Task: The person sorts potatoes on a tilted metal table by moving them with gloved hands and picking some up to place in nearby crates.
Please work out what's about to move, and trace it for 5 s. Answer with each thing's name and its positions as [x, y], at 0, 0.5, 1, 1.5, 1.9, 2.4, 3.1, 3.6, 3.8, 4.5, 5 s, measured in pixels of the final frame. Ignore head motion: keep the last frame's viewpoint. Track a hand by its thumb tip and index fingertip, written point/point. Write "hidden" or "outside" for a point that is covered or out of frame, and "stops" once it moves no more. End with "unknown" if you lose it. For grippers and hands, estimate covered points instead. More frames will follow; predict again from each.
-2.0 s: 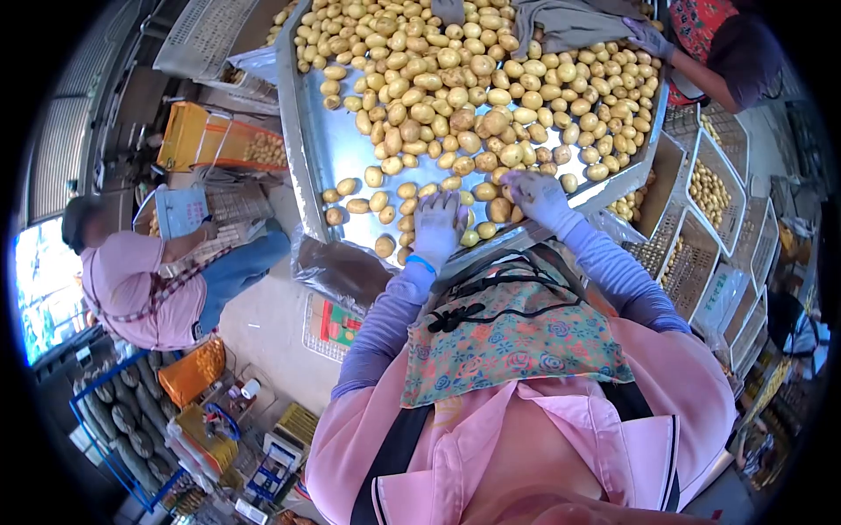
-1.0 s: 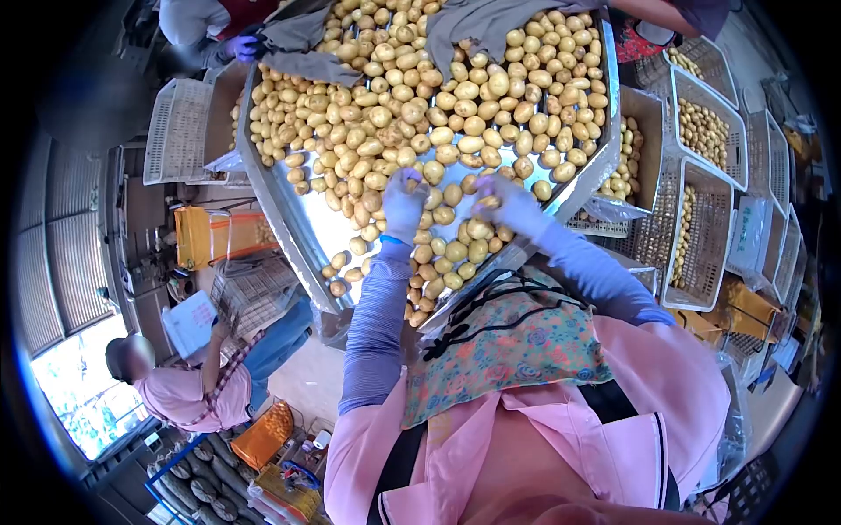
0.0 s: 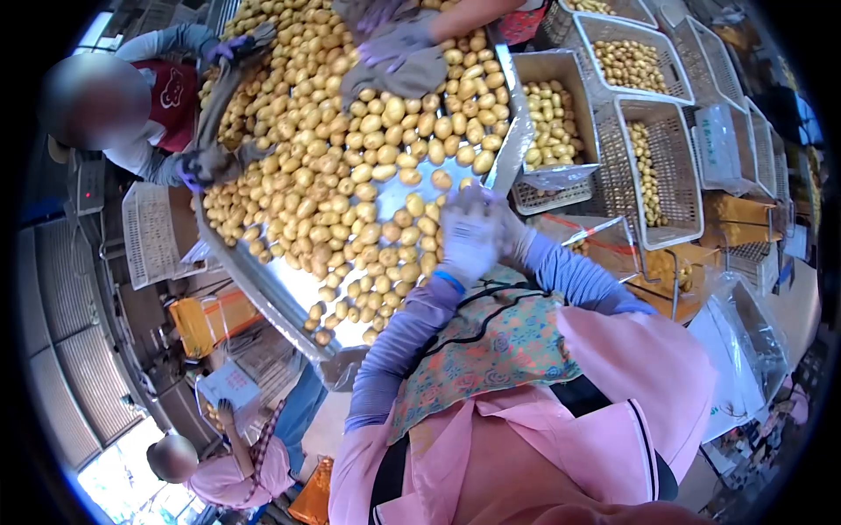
handful of yellow potatoes: [592, 85] [659, 42] hidden hidden hidden hidden hidden hidden hidden hidden hidden
yellow-brown potato: hidden hidden hidden [451, 211] [486, 215] hidden hidden hidden hidden hidden hidden
left hand: [497, 228]/[497, 197] [503, 232]/[499, 197] [407, 285]/[380, 269] [391, 258]/[375, 241] [465, 247]/[439, 219] [394, 266]/[362, 260] [356, 274]/[345, 272] [438, 277]/[423, 249] [374, 306]/[357, 287] [364, 294]/[334, 291] [380, 268]/[364, 257]
right hand: [480, 204]/[470, 184] [636, 76]/[621, 69] [430, 216]/[413, 198] [507, 114]/[507, 100] [474, 194]/[460, 194] [457, 192]/[448, 175] [359, 257]/[355, 245] [485, 220]/[470, 227] [583, 222]/[579, 209] [413, 280]/[394, 264] [392, 242]/[378, 229]

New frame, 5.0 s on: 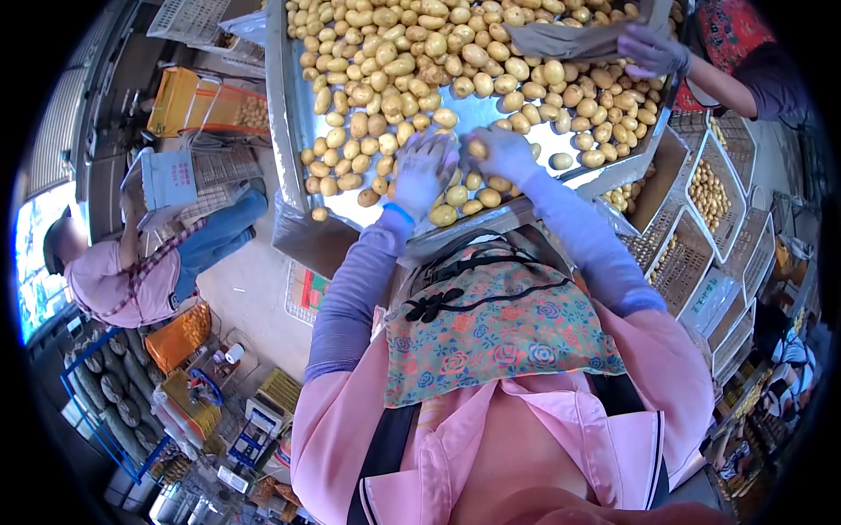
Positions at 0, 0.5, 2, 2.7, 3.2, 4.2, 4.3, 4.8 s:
handful of yellow potatoes: hidden hidden hidden [506, 119] [729, 206] hidden hidden hidden
left hand: [451, 160]/[444, 137] [502, 112]/[496, 86] [440, 79]/[426, 54] [439, 103]/[430, 89] [556, 202]/[558, 175] [415, 168]/[384, 142] [427, 158]/[396, 138] [454, 181]/[430, 152]
right hand: [474, 147]/[470, 126] [646, 200]/[658, 190] [452, 99]/[448, 66] [490, 101]/[481, 93] [720, 223]/[707, 193] [717, 189]/[711, 171] [662, 157]/[663, 140] [541, 127]/[544, 99]

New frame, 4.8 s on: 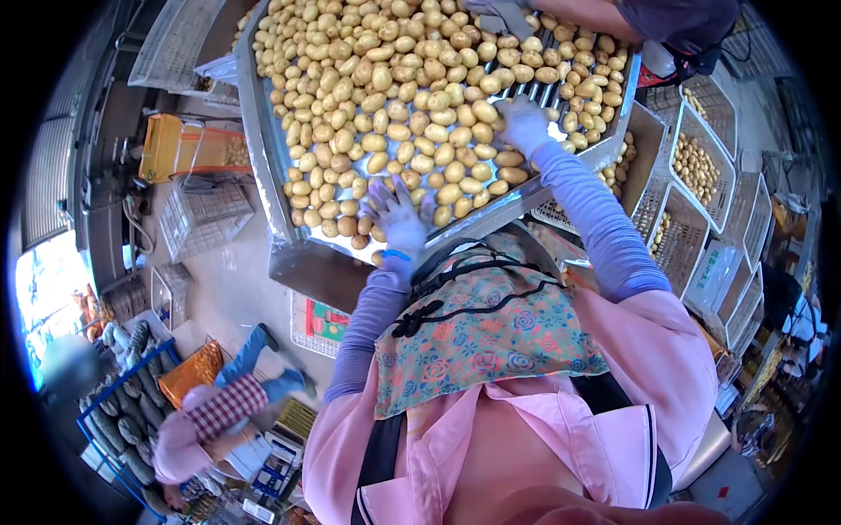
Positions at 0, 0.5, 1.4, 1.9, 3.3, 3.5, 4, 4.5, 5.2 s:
left hand: [427, 195]/[400, 170] [417, 160]/[384, 145] [396, 178]/[361, 163] [402, 212]/[391, 186] [409, 150]/[379, 131] [442, 192]/[426, 159] [416, 207]/[392, 180] [371, 166]/[338, 156] [400, 189]/[376, 167]
right hand: [503, 129]/[503, 101] [673, 130]/[689, 121] [632, 121]/[634, 110] [585, 111]/[588, 98] [459, 102]/[456, 73] [469, 125]/[456, 97] [444, 153]/[442, 138] [744, 164]/[755, 171] [444, 198]/[423, 175]

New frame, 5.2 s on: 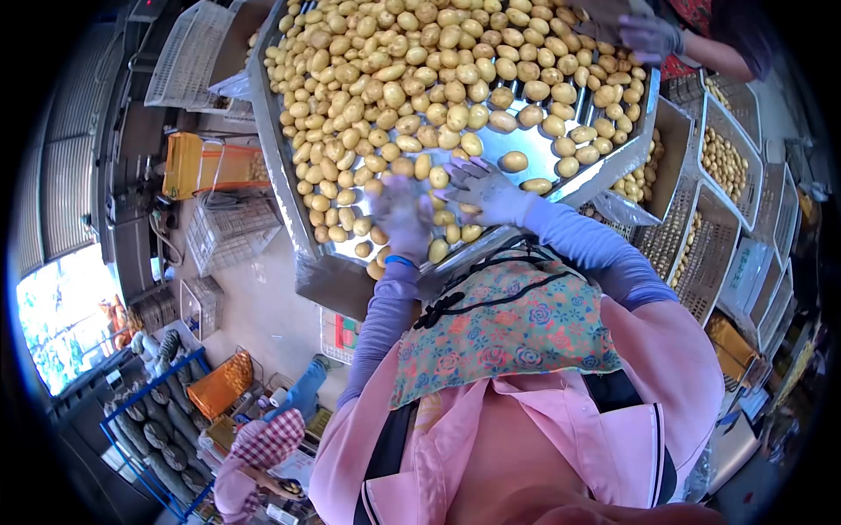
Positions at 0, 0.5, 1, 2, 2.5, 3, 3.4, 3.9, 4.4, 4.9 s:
left hand: [424, 204]/[397, 182] [476, 171]/[449, 138] [431, 96]/[432, 75] [438, 211]/[414, 189] [372, 184]/[342, 172] [411, 231]/[387, 206] [397, 222]/[375, 195] [470, 217]/[453, 182] [431, 214]/[415, 186] [446, 170]/[423, 145]
right hand: [470, 211]/[446, 188] [449, 105]/[446, 81] [530, 139]/[528, 117] [519, 128]/[510, 110] [694, 120]/[697, 113] [470, 222]/[452, 186] [500, 186]/[491, 169] [526, 142]/[522, 109] [463, 237]/[447, 228] [487, 123]/[483, 89]

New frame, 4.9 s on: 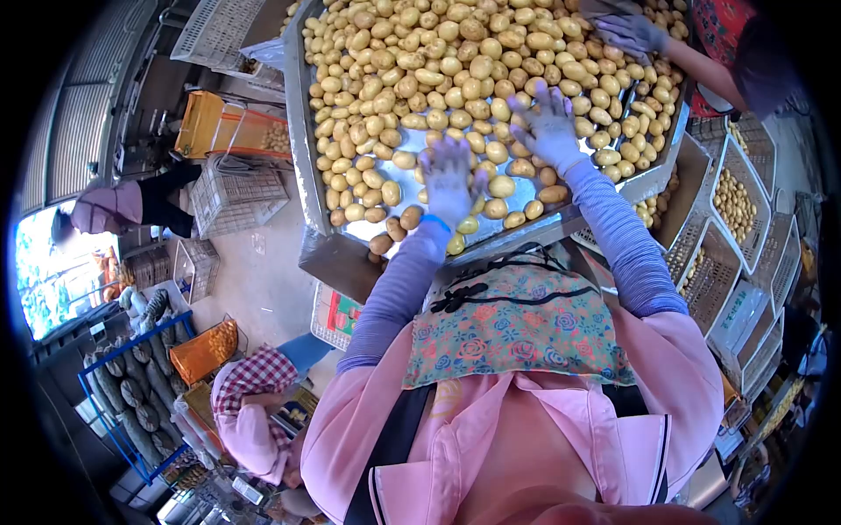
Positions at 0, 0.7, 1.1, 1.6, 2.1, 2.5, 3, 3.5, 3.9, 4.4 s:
left hand: [471, 168]/[453, 140] [477, 139]/[479, 124] [574, 229]/[581, 194] [457, 192]/[437, 164] [418, 181]/[392, 158] [435, 196]/[418, 164] [441, 195]/[428, 160] [488, 215]/[491, 179] [443, 194]/[418, 172] [480, 139]/[478, 113]
right hand: [518, 129]/[519, 96] [525, 203]/[519, 187] [606, 207]/[593, 193] [593, 208]/[592, 181] [498, 216]/[479, 186] [556, 182]/[549, 166] [546, 234]/[546, 223] [552, 192]/[543, 159] [481, 134]/[480, 124] [514, 131]/[507, 108]

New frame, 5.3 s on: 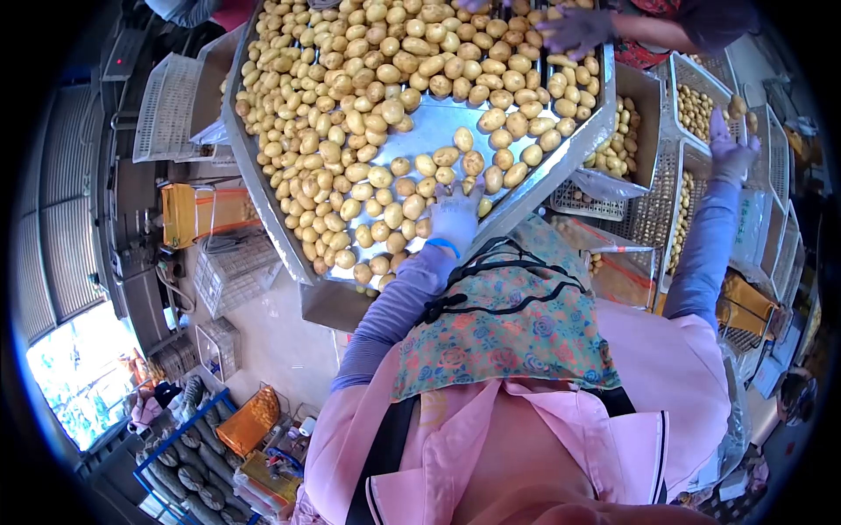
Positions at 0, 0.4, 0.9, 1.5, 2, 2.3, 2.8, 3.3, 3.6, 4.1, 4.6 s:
handful of yellow potatoes: hidden hidden hidden hidden hidden hidden [469, 95] [443, 91] [427, 89] [580, 162] hidden
left hand: [472, 206]/[480, 181] [462, 197]/[469, 171] [542, 212]/[540, 160] [435, 213]/[414, 192] [424, 186]/[392, 166] [440, 141]/[431, 125] [412, 104]/[393, 80] [395, 129]/[388, 103] [383, 138]/[358, 123] [471, 141]/[462, 117] [404, 127]/[390, 113]
right hand: [745, 124]/[724, 105] [471, 165]/[458, 155] [562, 145]/[533, 145] [520, 108]/[516, 75] [429, 120]/[431, 113] [451, 102]/[437, 92] [465, 117]/[467, 91] [383, 84]/[371, 72] [414, 104]/[409, 87] [614, 147]/[579, 135] [612, 128]/[601, 117]

